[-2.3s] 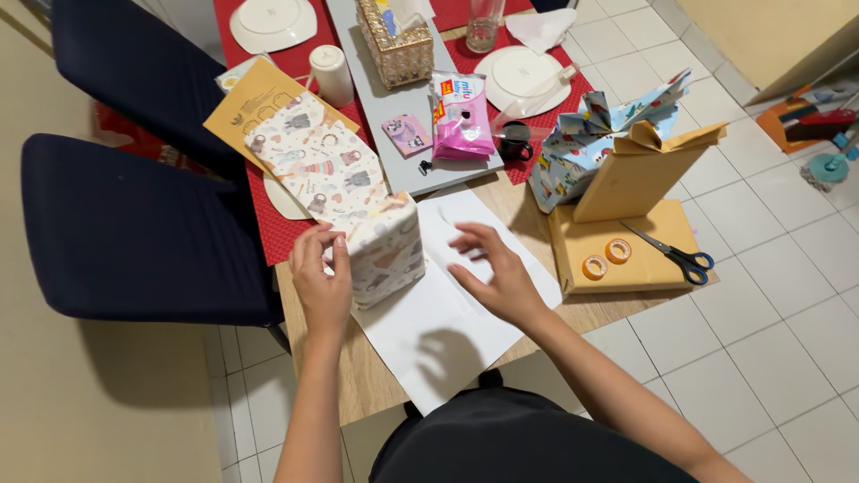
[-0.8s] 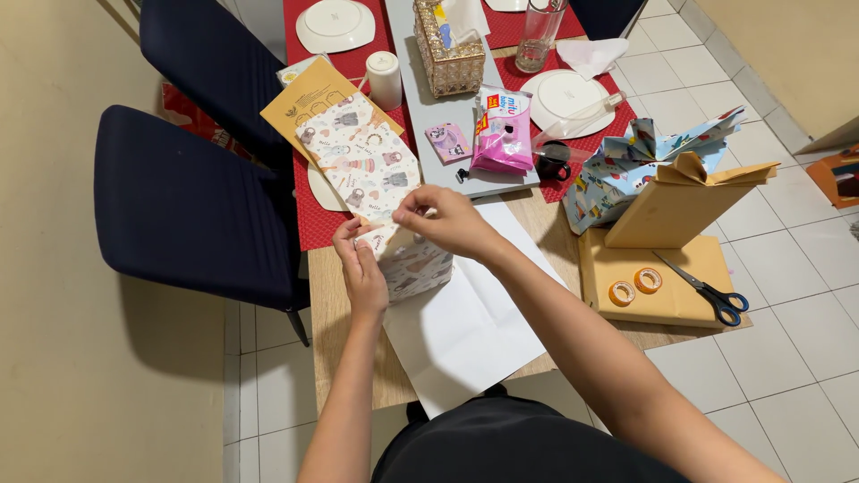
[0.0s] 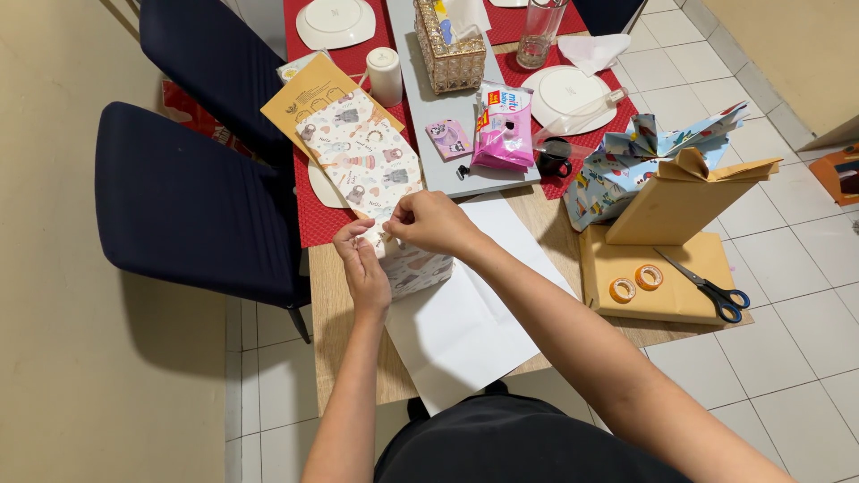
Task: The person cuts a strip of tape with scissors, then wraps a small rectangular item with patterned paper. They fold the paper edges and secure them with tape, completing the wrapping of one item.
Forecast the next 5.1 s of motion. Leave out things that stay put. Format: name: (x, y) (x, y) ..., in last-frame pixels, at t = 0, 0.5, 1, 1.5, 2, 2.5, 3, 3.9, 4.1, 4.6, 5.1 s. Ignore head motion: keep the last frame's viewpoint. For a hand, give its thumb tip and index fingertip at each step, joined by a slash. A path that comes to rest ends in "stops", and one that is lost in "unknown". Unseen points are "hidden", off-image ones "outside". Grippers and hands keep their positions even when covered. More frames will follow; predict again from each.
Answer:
package wrapped in white patterned paper: (409, 262) (412, 262) (411, 262) (410, 262) (412, 261) (410, 258) (411, 255) (397, 263) (412, 256) (418, 279) (447, 286)
left hand: (364, 242)/(365, 227) (364, 245)/(374, 241) (363, 245)/(372, 241) (363, 244)/(372, 242) (366, 243)/(375, 244) (362, 246)/(370, 244) (367, 243)/(370, 240) (360, 269)/(342, 229) (343, 306)/(329, 288) (408, 311)/(399, 286) (441, 332)/(434, 311)
right hand: (388, 227)/(401, 228) (388, 230)/(399, 229) (388, 231)/(400, 229) (385, 233)/(399, 223) (390, 238)/(404, 206) (393, 231)/(426, 228) (411, 221)/(416, 201) (419, 274)/(402, 235) (429, 269)/(423, 229) (488, 301)/(486, 268) (512, 300)/(505, 273)

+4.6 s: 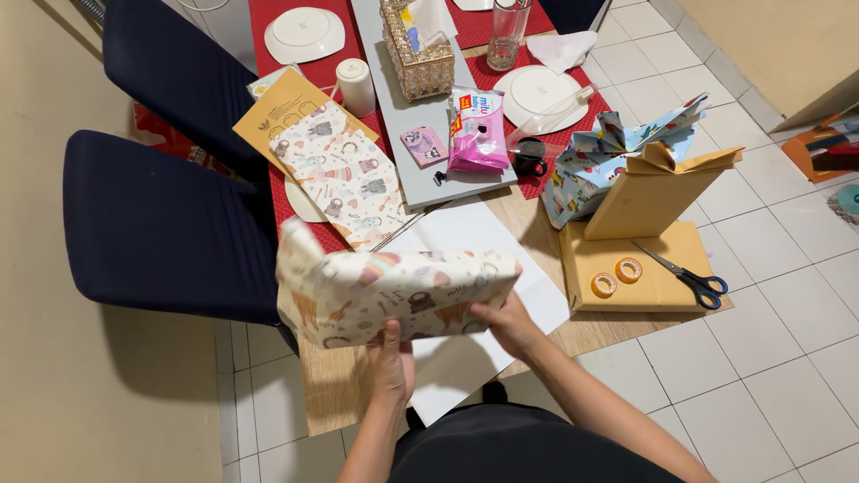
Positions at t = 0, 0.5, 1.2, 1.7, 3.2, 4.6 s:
package wrapped in white patterned paper: (400, 293) (430, 297) (431, 316) (429, 320) stops
left hand: (391, 326)/(382, 299) (428, 344)/(420, 322) (397, 324)/(399, 310) (384, 332)/(367, 295) (383, 339)/(391, 323) (401, 333)/(407, 315)
right hand: (470, 309)/(469, 275) (494, 307)/(486, 280) (484, 313)/(469, 279) (456, 321)/(456, 291) (481, 299)/(470, 292) (463, 306)/(454, 294)

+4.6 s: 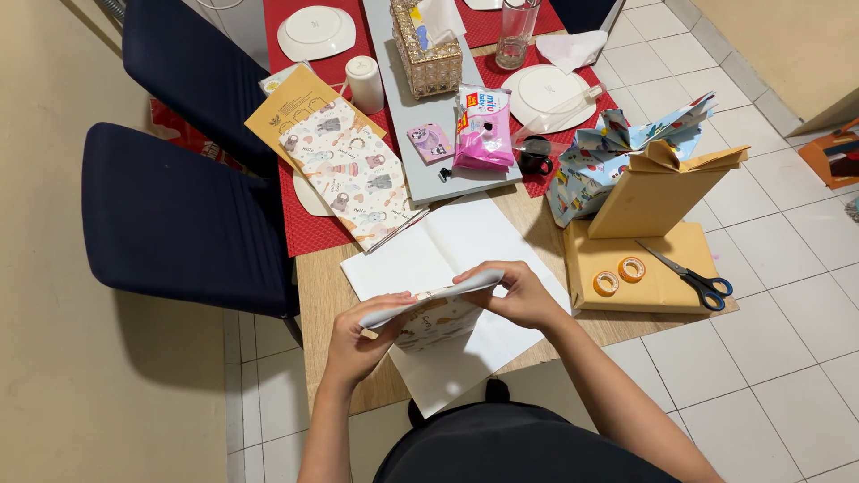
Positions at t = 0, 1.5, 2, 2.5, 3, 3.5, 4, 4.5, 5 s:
left hand: (406, 323)/(412, 305) (388, 338)/(417, 317) (413, 356)/(418, 323) (395, 349)/(418, 320) (409, 327)/(414, 314) (401, 312)/(403, 303) (386, 310)/(387, 281) (434, 340)/(433, 310) (483, 336)/(456, 281)
right hand: (467, 298)/(459, 286) (478, 315)/(472, 312) (515, 317)/(464, 316) (503, 316)/(469, 312) (474, 314)/(470, 309) (481, 290)/(476, 262) (482, 285)/(486, 246) (475, 277)/(490, 229) (482, 271)/(484, 277)

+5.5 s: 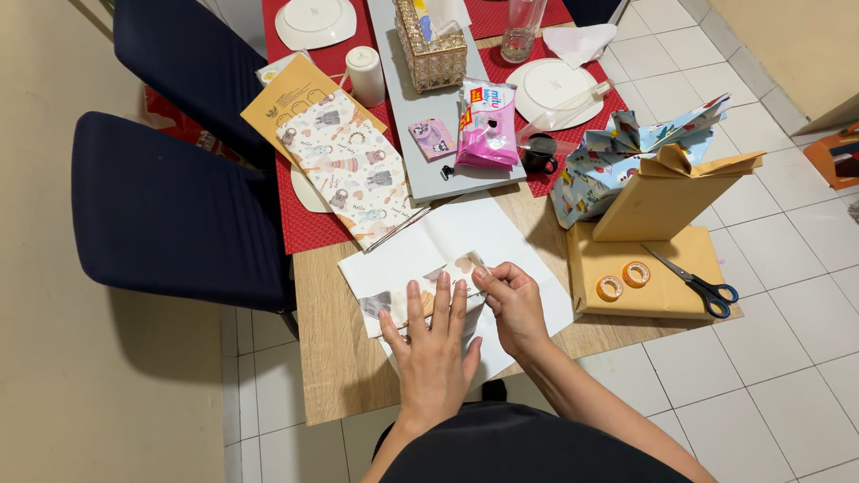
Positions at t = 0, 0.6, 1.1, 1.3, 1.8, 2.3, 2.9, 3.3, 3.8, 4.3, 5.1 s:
package wrapped in white patterned paper: (425, 301) (431, 304) (432, 304) (433, 303) (429, 299) (431, 303) (431, 307) (434, 313) (434, 316) (434, 315) (431, 322)
left hand: (477, 340)/(460, 282) (455, 343)/(445, 283) (440, 345)/(424, 289) (432, 344)/(423, 291) (457, 348)/(431, 303) (455, 348)/(433, 306) (395, 310)/(393, 293) (382, 322)/(385, 318) (380, 329)/(376, 331) (411, 307)/(408, 268) (409, 305)/(408, 288)
right hand: (480, 270)/(489, 278) (479, 279)/(489, 286) (485, 272)/(492, 283) (485, 272)/(493, 281) (482, 266)/(491, 280) (483, 274)/(492, 278) (478, 278)/(469, 266) (486, 281)/(477, 271) (493, 283)/(481, 279) (475, 282)/(473, 274) (435, 292)/(439, 280)

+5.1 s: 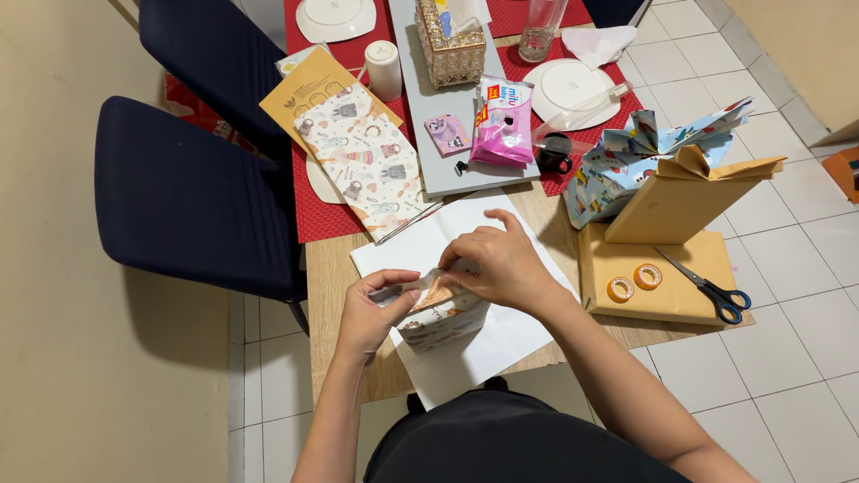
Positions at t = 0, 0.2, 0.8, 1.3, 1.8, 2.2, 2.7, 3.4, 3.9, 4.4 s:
package wrapped in white patterned paper: (440, 311) (439, 312) (438, 313) (440, 313) (439, 311) (438, 311) (440, 312) (449, 300) (456, 304) (460, 298)
left hand: (419, 294)/(418, 278) (415, 296)/(413, 277) (402, 309)/(409, 294) (380, 324)/(401, 324) (370, 315)/(385, 320) (374, 305)/(380, 309) (403, 325)/(401, 310) (444, 296)/(438, 267) (471, 315)/(455, 265) (480, 326)/(458, 263)
right hand: (446, 281)/(450, 270) (444, 287)/(451, 278) (449, 278)/(444, 282) (468, 285)/(449, 287) (486, 282)/(446, 279) (474, 287)/(449, 274) (471, 292)/(450, 281) (484, 291)/(468, 283) (491, 289)/(469, 274) (504, 264)/(476, 263)

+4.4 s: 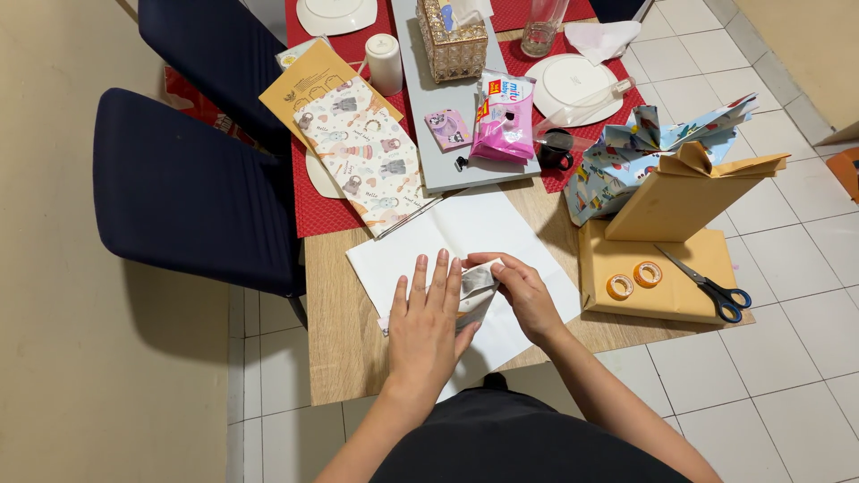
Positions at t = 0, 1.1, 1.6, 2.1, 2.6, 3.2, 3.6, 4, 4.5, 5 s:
package wrapped in white patterned paper: (456, 295) (446, 303) (447, 308) (446, 309) (447, 310) (456, 304) (456, 300) (456, 303) (457, 296) (463, 298)
left hand: (476, 324)/(454, 261) (423, 310)/(420, 285) (410, 312)/(423, 292) (408, 320)/(425, 298) (404, 322)/(423, 294) (450, 320)/(459, 281) (444, 305)/(453, 273) (443, 298)/(447, 270) (439, 297)/(459, 253) (444, 287)/(464, 254)
right hand: (501, 262)/(473, 261) (491, 275)/(478, 261) (484, 286)/(464, 271) (480, 287)/(466, 279) (482, 288)/(469, 285) (490, 289)/(468, 279) (505, 282)/(493, 247) (492, 275)/(487, 240) (490, 273)/(478, 243) (499, 262)/(480, 261)

